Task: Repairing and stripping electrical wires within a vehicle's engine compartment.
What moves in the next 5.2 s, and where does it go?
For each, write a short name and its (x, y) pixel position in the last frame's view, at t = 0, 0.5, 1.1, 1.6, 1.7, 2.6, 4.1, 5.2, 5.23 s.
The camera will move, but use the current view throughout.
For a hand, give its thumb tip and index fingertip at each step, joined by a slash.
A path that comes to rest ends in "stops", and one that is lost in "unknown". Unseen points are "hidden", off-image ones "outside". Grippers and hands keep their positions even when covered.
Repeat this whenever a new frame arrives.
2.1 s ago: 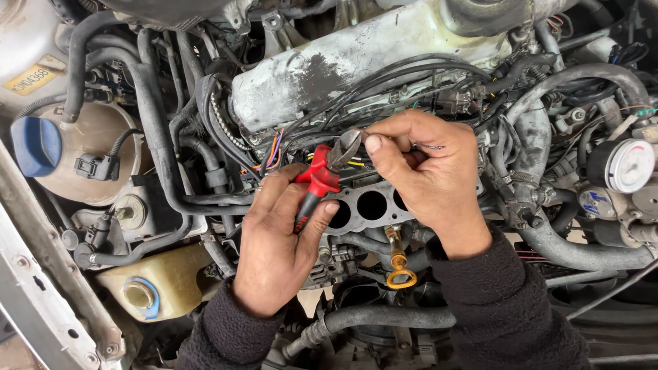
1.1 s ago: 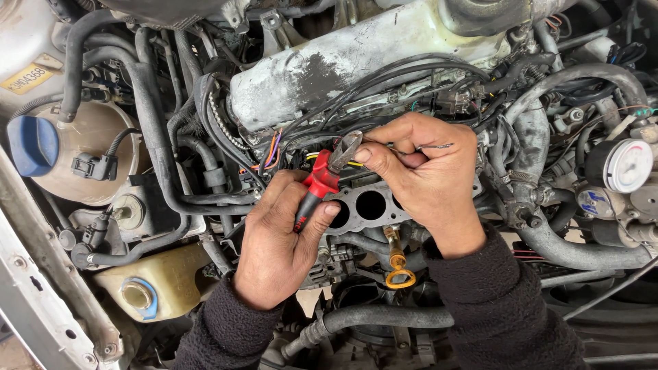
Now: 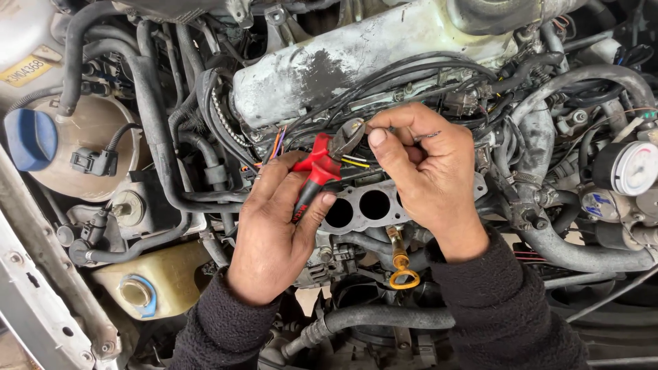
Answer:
red-handled cutting pliers: (320, 164) (324, 168) (284, 132) (333, 116) (325, 116) (316, 167) (317, 162) (318, 172) (318, 173)
pair of thin dark wires with stripped ends: (405, 137) (407, 141) (377, 124) (375, 121) (367, 128) (376, 123) (384, 131) (380, 136) (380, 137)
left hand: (331, 197)/(317, 168) (332, 201)/(319, 173) (315, 154)/(296, 135) (354, 151)/(338, 128) (352, 146)/(334, 125) (331, 199)/(311, 181) (325, 196)/(304, 172) (330, 210)/(313, 199) (330, 210)/(312, 200)
right hand: (372, 132)/(372, 132) (356, 150)/(373, 138) (366, 138)/(372, 121) (363, 141)/(364, 122) (367, 140)/(366, 126) (368, 134)/(365, 125) (371, 139)/(369, 141) (360, 137)/(369, 130) (360, 137)/(369, 129)

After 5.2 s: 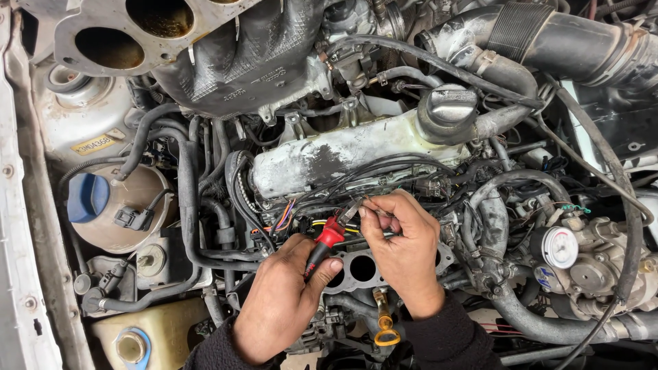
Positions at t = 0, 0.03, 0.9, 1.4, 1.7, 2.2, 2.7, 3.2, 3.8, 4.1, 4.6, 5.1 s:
red-handled cutting pliers: (330, 233) (330, 234) (328, 219) (336, 221) (294, 201) (332, 221) (381, 209) (346, 213) (316, 193) (312, 188) (302, 229) (319, 231)
pair of thin dark wires with stripped ends: (378, 210) (378, 210) (380, 212) (390, 217) (396, 212) (415, 177) (414, 168) (399, 176) (362, 212) (355, 216) (362, 207) (367, 203)
left hand: (337, 264)/(323, 255) (337, 264)/(323, 255) (334, 248)/(321, 226) (343, 251)/(330, 229) (304, 221)/(300, 212) (363, 247)/(347, 227) (399, 236)/(386, 223) (353, 244)/(340, 232) (333, 225)/(327, 212) (332, 218)/(327, 208) (316, 251)/(306, 239) (328, 259)/(318, 239)
right hand: (364, 209)/(370, 204) (364, 209)/(370, 204) (363, 216)/(371, 212) (363, 212)/(380, 215) (367, 208)/(393, 214) (435, 177)/(409, 169) (443, 174)/(410, 155) (399, 189)/(388, 163) (351, 218)/(354, 209) (342, 224)/(348, 213) (353, 215)/(356, 206) (356, 209)/(358, 201)

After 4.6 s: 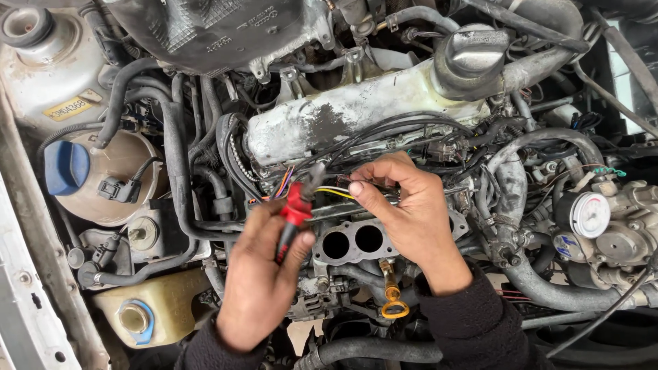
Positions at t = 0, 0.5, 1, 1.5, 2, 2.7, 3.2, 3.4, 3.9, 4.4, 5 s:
red-handled cutting pliers: (295, 208) (313, 208) (318, 199) (324, 195) (325, 188) (324, 186) (328, 189) (325, 190) (329, 194) (195, 164) outside
pair of thin dark wires with stripped ends: (362, 181) (368, 176) (376, 173) (378, 170) (382, 167) (381, 167) (385, 165) (379, 177) (387, 183) (402, 173) (406, 155)
left hand: (311, 232)/(300, 218) (325, 239)/(313, 217) (325, 230)/(312, 206) (332, 229)/(315, 210) (329, 224)/(312, 191) (322, 220)/(309, 194) (331, 223)/(313, 200) (330, 225)/(314, 204) (336, 232)/(322, 208) (194, 180)/(209, 170) outside
right hand: (351, 189)/(356, 180) (355, 183)/(357, 173) (361, 178)/(360, 169) (362, 176)/(361, 168) (369, 175)/(367, 172) (370, 178)/(365, 172) (371, 173)/(369, 170) (362, 179)/(370, 173) (355, 188)/(391, 190) (376, 172)/(396, 172) (398, 166)/(409, 174)

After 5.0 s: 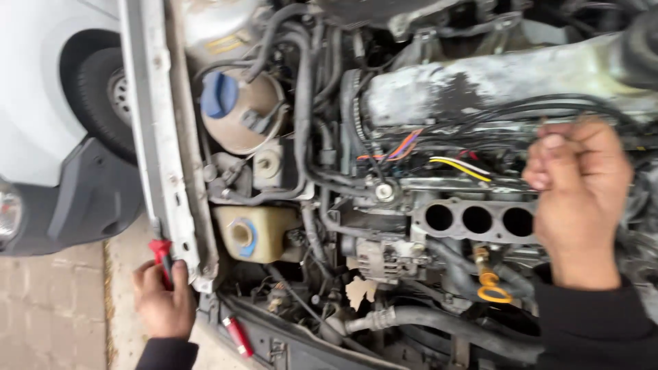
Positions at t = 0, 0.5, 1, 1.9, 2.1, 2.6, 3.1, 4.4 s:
red-handled cutting pliers: (161, 252) (185, 257) (213, 239) stops
pair of thin dark wires with stripped ends: (557, 127) (497, 155) (505, 156) (498, 155) (500, 154) (498, 154) (501, 154) (499, 141)
left hand: (181, 266)/(173, 270) (214, 249)/(196, 246) (458, 179)/(494, 153) (476, 176)/(469, 151) (464, 183)/(471, 170) (458, 185)/(467, 174) (465, 179)/(471, 165) (465, 165)/(463, 156)
right hand: (542, 138)/(553, 150) (500, 157)/(502, 159) (491, 168)/(502, 162) (488, 169)/(498, 162) (487, 170)/(497, 160) (486, 168)/(497, 161) (487, 167)/(496, 159) (482, 155)/(496, 129)

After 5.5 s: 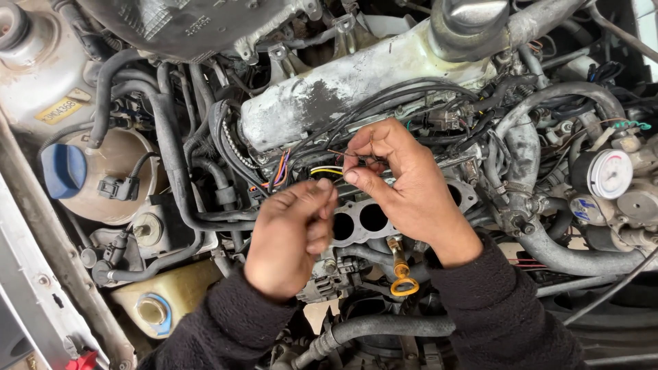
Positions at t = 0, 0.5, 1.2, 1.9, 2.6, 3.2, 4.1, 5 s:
left hand: (330, 190)/(325, 190) (329, 197)/(327, 195) (330, 181)/(344, 156) (336, 192)/(342, 176) (323, 185)/(327, 188) (329, 186)/(327, 189) (333, 190)/(321, 177) (319, 181)/(315, 176)
right hand: (348, 174)/(355, 148) (350, 177)/(357, 148) (350, 168)/(355, 155) (350, 166)/(350, 136) (345, 171)/(354, 142) (347, 170)/(358, 138) (347, 172)/(352, 149) (387, 170)/(375, 157)

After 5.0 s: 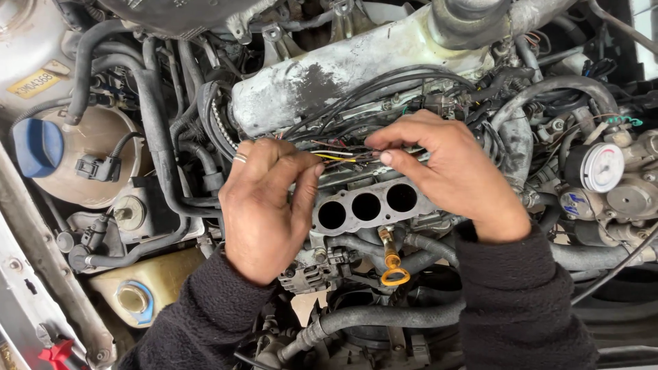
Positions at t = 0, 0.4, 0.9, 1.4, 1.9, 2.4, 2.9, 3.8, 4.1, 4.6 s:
pair of thin dark wires with stripped ends: (362, 152) (362, 148) (373, 115) (417, 101) (388, 112) (368, 127) (369, 126) (366, 142) (362, 147) (367, 150)
left hand: (314, 164)/(311, 159) (305, 146)/(313, 153) (303, 177)/(300, 177) (322, 194)/(317, 191) (326, 156)/(322, 151) (323, 115)/(317, 113) (348, 156)/(341, 134) (357, 172)/(350, 152) (349, 172)/(346, 159) (340, 172)/(338, 163)
right hand: (383, 154)/(371, 141) (385, 145)/(379, 136) (395, 126)/(386, 119) (418, 111)/(409, 102) (396, 117)/(398, 97) (376, 152)/(373, 136) (377, 150)/(375, 144) (377, 155)/(374, 149) (374, 159)/(372, 149) (375, 162)/(370, 152)

